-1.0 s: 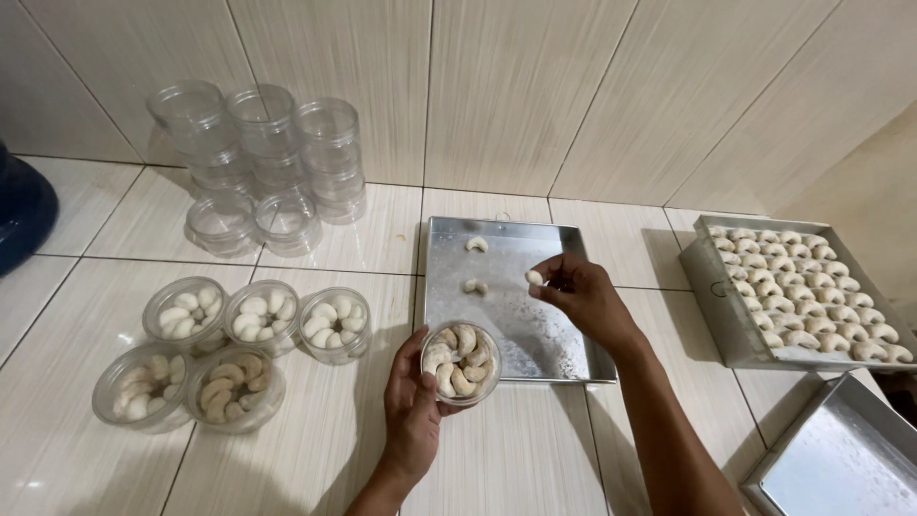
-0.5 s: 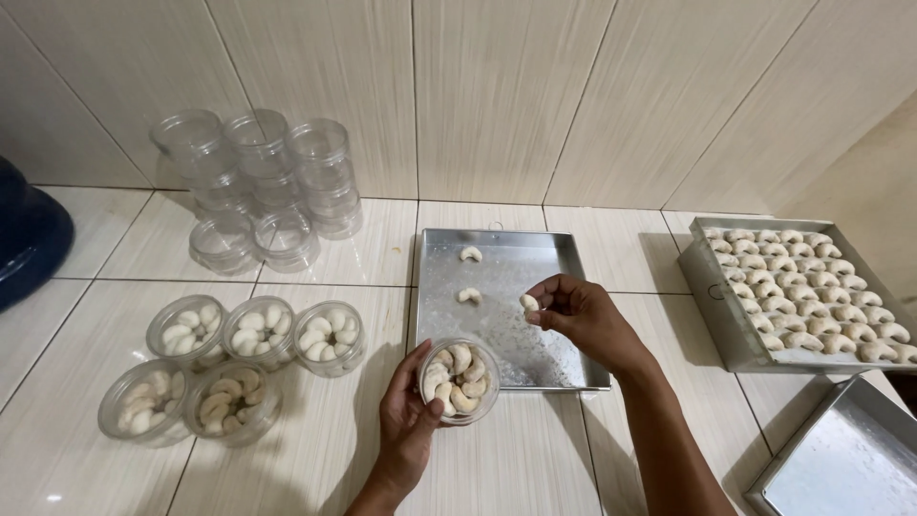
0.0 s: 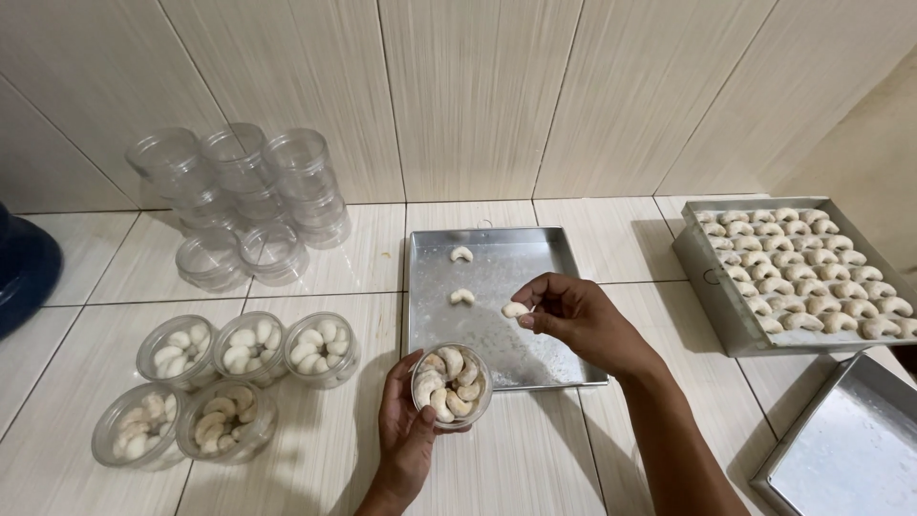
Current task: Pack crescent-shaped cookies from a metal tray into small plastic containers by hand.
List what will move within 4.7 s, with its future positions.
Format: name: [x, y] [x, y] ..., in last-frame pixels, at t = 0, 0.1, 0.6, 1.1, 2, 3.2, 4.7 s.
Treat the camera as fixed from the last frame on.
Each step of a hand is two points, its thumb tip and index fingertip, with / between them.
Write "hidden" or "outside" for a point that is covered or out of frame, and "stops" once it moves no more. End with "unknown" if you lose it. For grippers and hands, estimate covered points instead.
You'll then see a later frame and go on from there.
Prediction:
white crescent cookie: [514, 310] [515, 312] [491, 337] [444, 373] hidden hidden hidden
right hand: [523, 323]/[516, 307] [522, 325]/[516, 309] [500, 350]/[497, 338] [459, 387]/[459, 373] [450, 392]/[436, 375] [451, 388]/[439, 372] [569, 291]/[556, 285]

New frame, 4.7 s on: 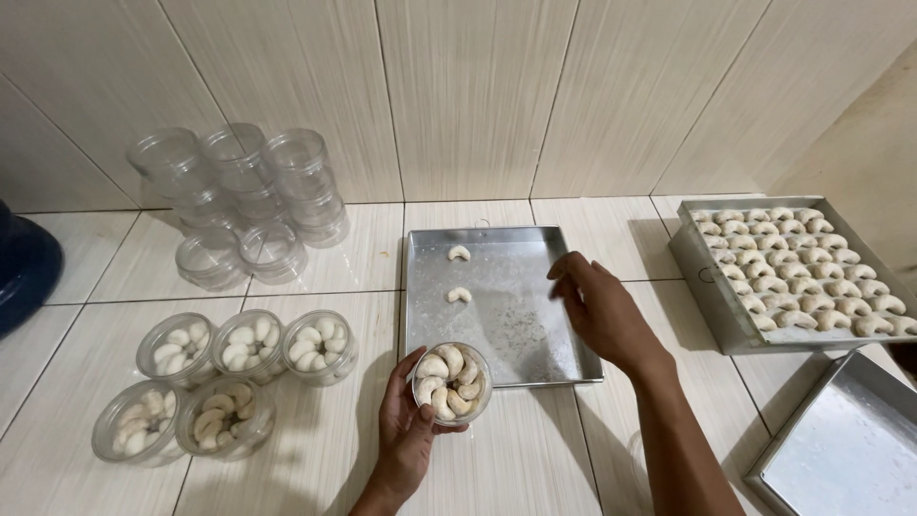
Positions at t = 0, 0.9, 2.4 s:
clear round plastic container of cookies: [451, 383] [444, 379] [501, 358]
left hand: [432, 401]/[423, 348] [429, 400]/[417, 346] [538, 421]/[458, 305]
right hand: [566, 288]/[553, 282] [553, 281]/[542, 281] [569, 295]/[515, 265]

